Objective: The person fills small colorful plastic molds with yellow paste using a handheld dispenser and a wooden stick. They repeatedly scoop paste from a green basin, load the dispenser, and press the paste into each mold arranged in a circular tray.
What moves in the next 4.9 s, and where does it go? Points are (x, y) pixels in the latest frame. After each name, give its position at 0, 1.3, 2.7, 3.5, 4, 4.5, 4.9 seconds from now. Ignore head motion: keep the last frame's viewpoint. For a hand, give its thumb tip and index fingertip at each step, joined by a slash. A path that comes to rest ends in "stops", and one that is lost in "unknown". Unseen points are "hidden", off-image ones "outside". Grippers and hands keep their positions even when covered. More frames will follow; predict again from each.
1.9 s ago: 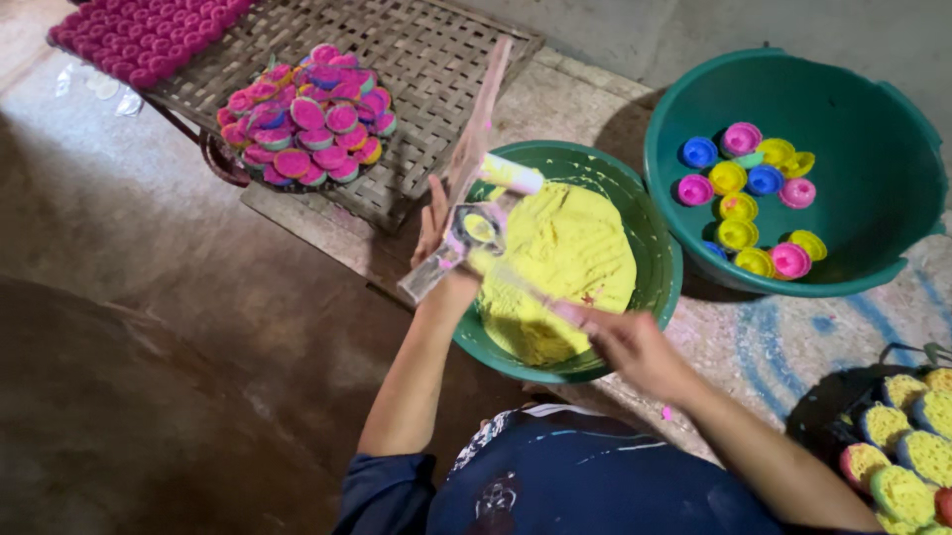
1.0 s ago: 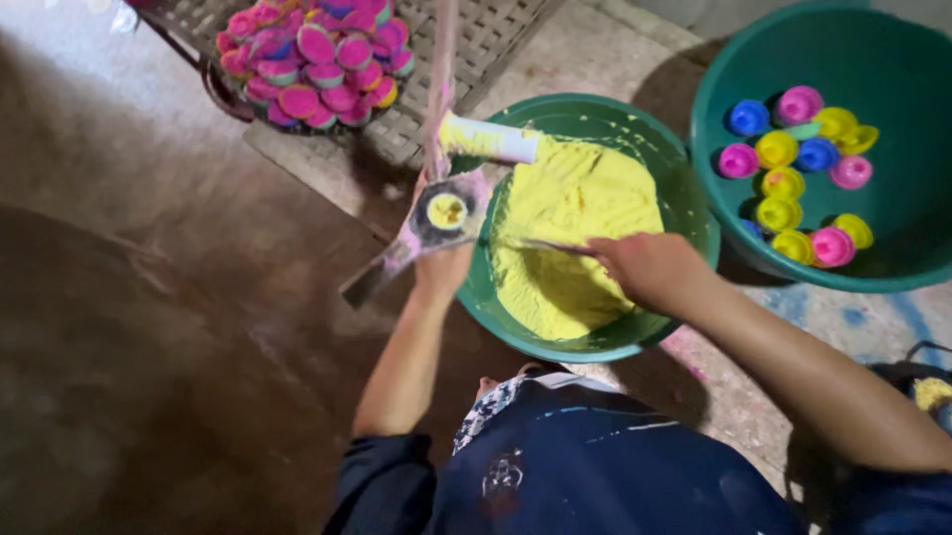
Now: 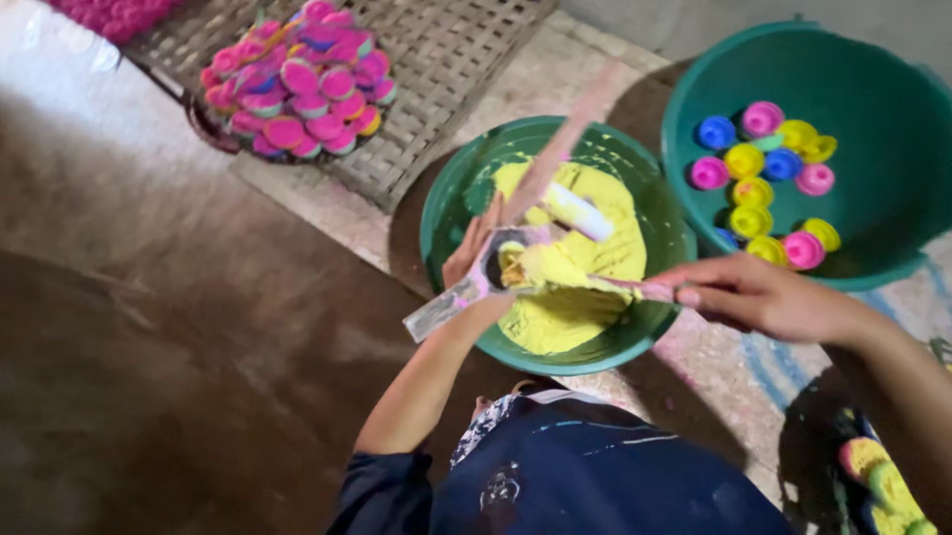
wooden press base with brass barrel: (506, 265) (524, 267) (516, 229) (678, 372) outside outside outside
wooden press handle with white plunger: (535, 184) (558, 205) (516, 144) (852, 331) outside outside outside
wooden stick: (610, 285) (625, 276) (564, 280) (517, 284) stops
round tray of molds with yellow paste: (890, 476) (890, 476) (890, 476) (890, 476) (890, 476) (890, 476) (903, 517)
left hand: (517, 258)/(505, 206) (548, 281)/(528, 216) (527, 225)/(502, 175) (683, 411)/(713, 371) outside outside outside/(797, 472)
right hand: (675, 298)/(645, 287) (709, 296)/(686, 286) (599, 299)/(591, 264) (937, 338)/(850, 234) outside outside outside

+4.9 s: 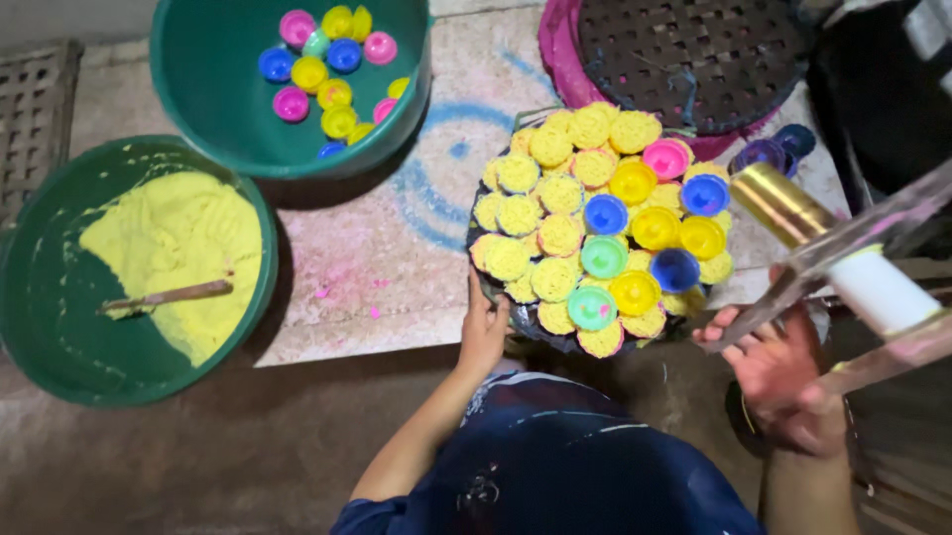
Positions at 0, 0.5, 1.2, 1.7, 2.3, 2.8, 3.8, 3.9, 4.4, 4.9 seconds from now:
wooden press base with brass barrel: (815, 253) (728, 196) (671, 182) (619, 200) (520, 214) (508, 191) (514, 190) (517, 192) (550, 184) (560, 209)
wooden press handle with white plunger: (925, 339) (822, 247) (753, 218) (699, 208) (565, 189) (539, 176) (545, 169) (553, 172) (596, 175) (601, 184)
round tray of molds with yellow paste: (602, 226) (598, 226) (590, 203) stops
left hand: (506, 303)/(468, 266) (471, 198)/(476, 157) (516, 253)/(514, 242) (532, 197)/(539, 158) (444, 117)/(458, 110) (439, 100)/(449, 102) (453, 83)/(465, 91) (454, 82)/(466, 89) (520, 199)/(529, 182) (521, 86)/(542, 79)
right hand: (809, 393)/(771, 276) (728, 312)/(708, 235) (679, 282)/(661, 225) (681, 281)/(617, 252) (613, 222)/(606, 274) (567, 205)/(576, 242) (581, 193)/(593, 241) (579, 195)/(596, 241) (626, 206)/(619, 243) (648, 200)/(617, 248)

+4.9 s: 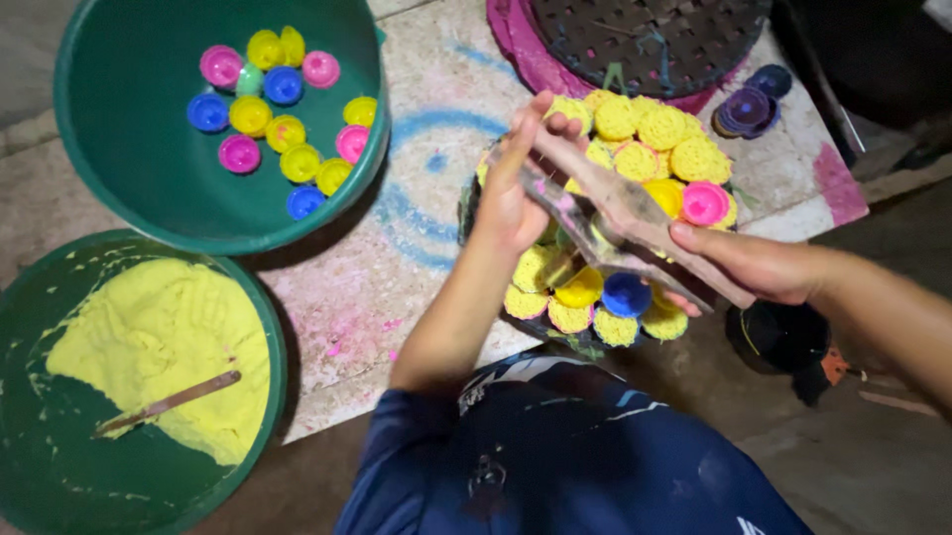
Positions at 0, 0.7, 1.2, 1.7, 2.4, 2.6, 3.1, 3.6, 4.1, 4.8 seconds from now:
wooden press base with brass barrel: (592, 247) (597, 217) (597, 213) (601, 210) (635, 203) (674, 186) (646, 350) outside outside outside
wooden press handle with white plunger: (632, 213) (614, 184) (614, 176) (621, 177) (672, 182) (717, 172) (697, 325) outside (194, 530) outside
wooden stick: (168, 403) (168, 403) (168, 403) (168, 403) (168, 403) (168, 403) (168, 403) (168, 403) (168, 403) (79, 404)
left hand: (526, 126)/(544, 110) (507, 108)/(520, 129) (513, 100)/(519, 126) (526, 95)/(527, 117) (567, 240)/(559, 212) (568, 257)/(544, 189) (678, 353)/(687, 331) outside/(485, 531) outside outside
right hand: (685, 219)/(655, 269) (655, 201)/(669, 239) (662, 192)/(674, 225) (671, 186)/(679, 215) (718, 213)/(712, 263) (765, 210)/(723, 255) (759, 399)/(758, 346) outside/(613, 519) (103, 515)/outside (103, 408)/(113, 399)

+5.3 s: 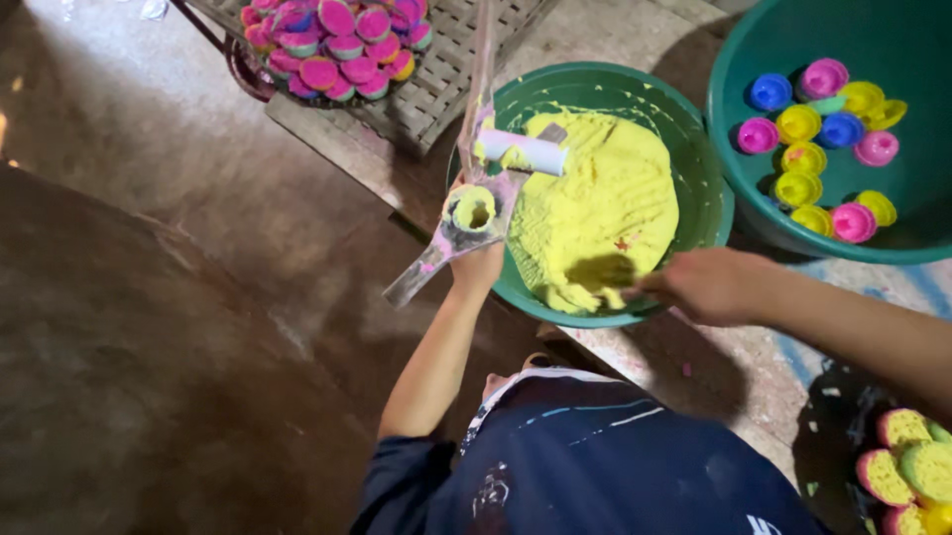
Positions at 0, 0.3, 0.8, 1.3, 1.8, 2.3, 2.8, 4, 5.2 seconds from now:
wooden press base with brass barrel: (473, 211) (556, 236) (573, 256) (551, 197) (583, 202) (601, 231) (607, 227) (866, 452) outside
wooden press handle with white plunger: (476, 141) (594, 160) (622, 204) (564, 118) (592, 99) (630, 100) (655, 158) outside outside
wooden stick: (625, 290) (662, 246) (620, 270) (599, 261) (630, 240) (655, 223) (627, 227) (535, 205) (535, 205)
left hand: (507, 200)/(476, 167) (584, 232)/(563, 174) (595, 271)/(592, 224) (578, 208)/(561, 162) (589, 205)/(561, 136) (591, 210)/(580, 125) (621, 235)/(595, 144) (936, 438)/(929, 445) (938, 534)/(937, 528)
right hand: (665, 310)/(631, 302) (754, 268)/(719, 261) (689, 297)/(669, 265) (651, 304)/(643, 264) (657, 289)/(656, 257) (707, 267)/(685, 253) (708, 255)/(681, 241) outside outside

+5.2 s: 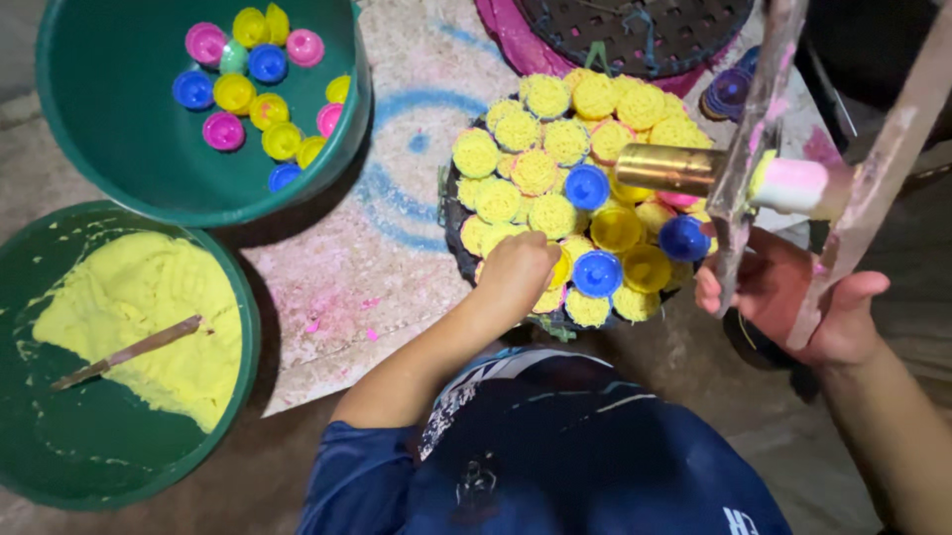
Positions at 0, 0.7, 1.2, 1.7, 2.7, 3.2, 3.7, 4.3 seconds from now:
wooden press base with brass barrel: (726, 178) (598, 263) (575, 242) (576, 243) (574, 212) (624, 184) (664, 205) (621, 242)
wooden press handle with white plunger: (863, 201) (655, 230) (614, 212) (617, 214) (614, 193) (681, 182) (725, 208) (643, 211)
left hand: (546, 269)/(543, 266) (474, 130)/(545, 128) (475, 132)/(501, 142) (481, 128)/(508, 138) (484, 95)/(527, 100) (535, 250)/(546, 215) (536, 251)/(555, 219) (547, 121)/(557, 148)
right hand: (888, 281)/(703, 231) (695, 253)/(653, 303) (652, 237)/(659, 286) (645, 242)/(659, 284) (658, 223)/(661, 256) (712, 227)/(684, 249) (761, 251)/(712, 266) (687, 230)/(701, 273)

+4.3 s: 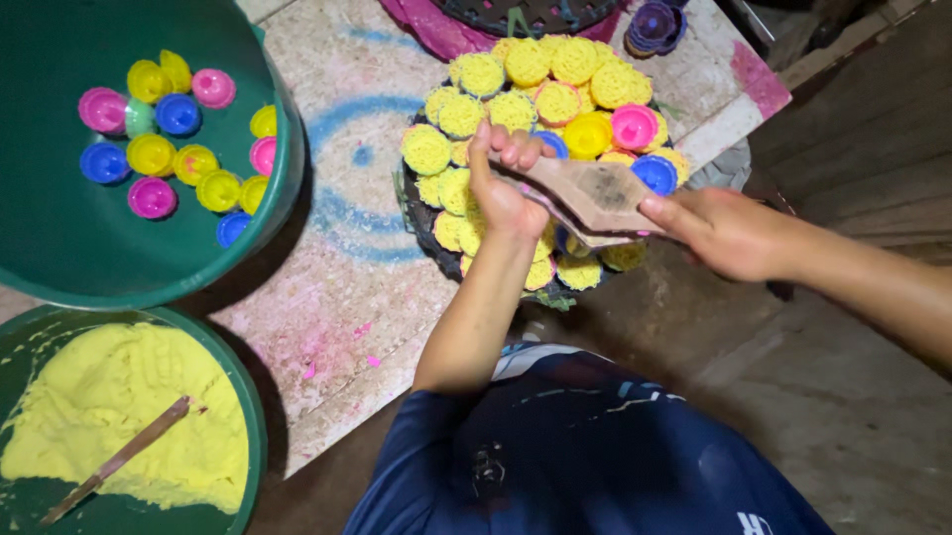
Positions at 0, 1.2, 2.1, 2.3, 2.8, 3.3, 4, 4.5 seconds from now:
wooden press base with brass barrel: (588, 232) (617, 197) outside outside outside outside outside outside
wooden press handle with white plunger: (601, 195) (655, 179) outside outside outside outside outside outside
wooden stick: (117, 459) (117, 459) (117, 459) (117, 459) (117, 459) (87, 430) (161, 424) (153, 454)
left hand: (479, 127)/(497, 152) (570, 204)/(546, 175) outside outside outside outside outside outside
right hand: (650, 205)/(675, 240) (707, 207)/(702, 236) outside outside outside outside (108, 516)/(114, 505) outside

